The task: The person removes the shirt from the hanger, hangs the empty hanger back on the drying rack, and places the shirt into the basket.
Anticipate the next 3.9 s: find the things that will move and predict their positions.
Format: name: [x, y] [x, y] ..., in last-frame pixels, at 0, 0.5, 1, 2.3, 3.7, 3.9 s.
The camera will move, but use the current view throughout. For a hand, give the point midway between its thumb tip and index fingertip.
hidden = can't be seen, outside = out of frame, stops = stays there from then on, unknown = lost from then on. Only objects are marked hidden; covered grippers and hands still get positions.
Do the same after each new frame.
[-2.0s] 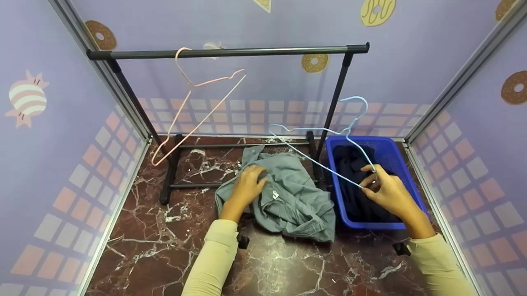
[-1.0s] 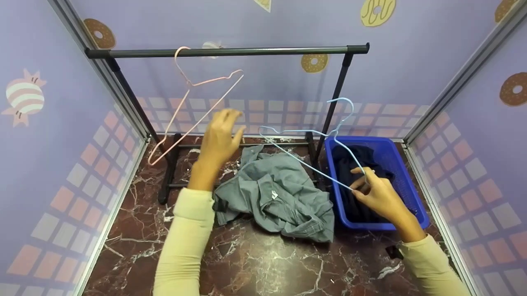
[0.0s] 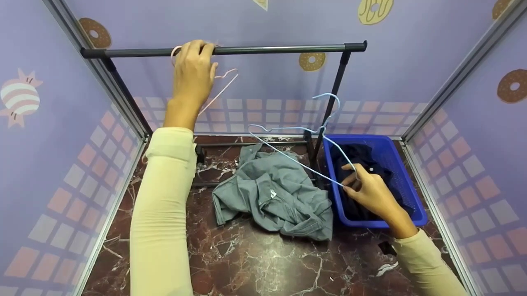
light blue wire hanger: [311, 147] [306, 139] [290, 116] [250, 96] [249, 110] [250, 112]
left hand: [214, 52] [216, 48] [216, 48] [216, 48] [236, 54] [251, 62]
right hand: [340, 175] [335, 167] [321, 143] [286, 123] [283, 145] [291, 145]

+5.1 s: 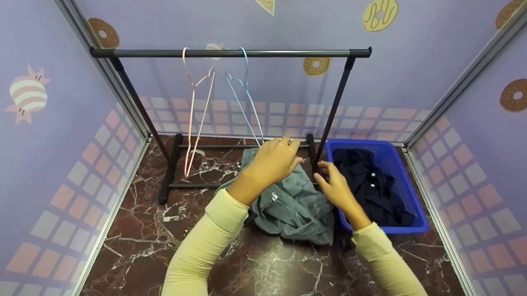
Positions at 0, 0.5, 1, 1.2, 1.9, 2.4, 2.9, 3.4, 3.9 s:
left hand: [297, 147] [290, 155] [285, 153] [281, 156] [247, 170] [235, 171] [251, 163] [264, 164] [274, 171]
right hand: [314, 165] [311, 179] [312, 187] [313, 189] [312, 189] [311, 188] [308, 185] [305, 180] [301, 173]

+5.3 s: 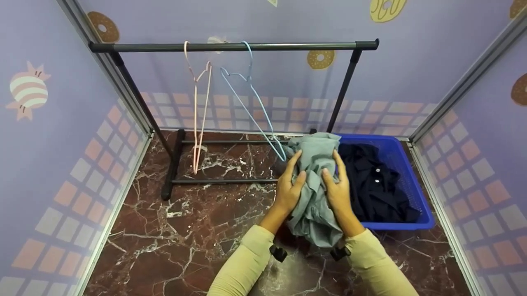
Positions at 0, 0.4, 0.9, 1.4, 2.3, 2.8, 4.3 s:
grey-green shirt: [315, 187] [338, 172] [377, 160] [380, 166] [376, 175] stops
left hand: [300, 158] [321, 147] [358, 136] [361, 142] [338, 163] [311, 159] [280, 171]
right hand: [327, 157] [351, 141] [392, 125] [394, 131] [359, 162] [346, 176] [360, 177]

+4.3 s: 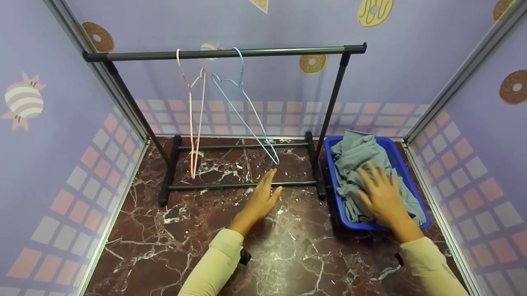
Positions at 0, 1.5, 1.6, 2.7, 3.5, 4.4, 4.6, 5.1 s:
left hand: [276, 174] [264, 180] [264, 181] [263, 182] [258, 182] [254, 185] [253, 186] [249, 186]
right hand: [355, 178] [383, 196] [382, 193] [372, 184] [379, 169] [344, 157] [341, 161] [338, 165]

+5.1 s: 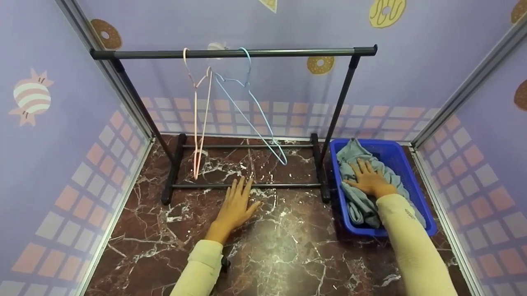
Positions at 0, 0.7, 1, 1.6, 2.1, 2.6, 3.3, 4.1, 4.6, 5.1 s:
right hand: [343, 168] [342, 169] [344, 170] [341, 175] [345, 153] [345, 140] [340, 143] [335, 155] [333, 160] [351, 153]

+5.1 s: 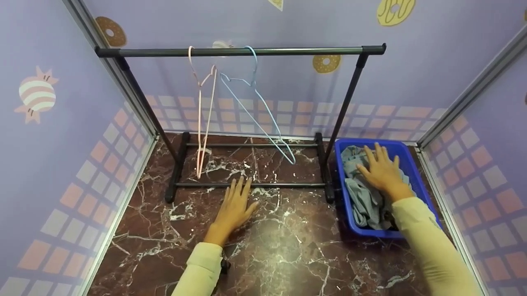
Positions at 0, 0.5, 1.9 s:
right hand: [356, 154] [357, 168] [353, 180]

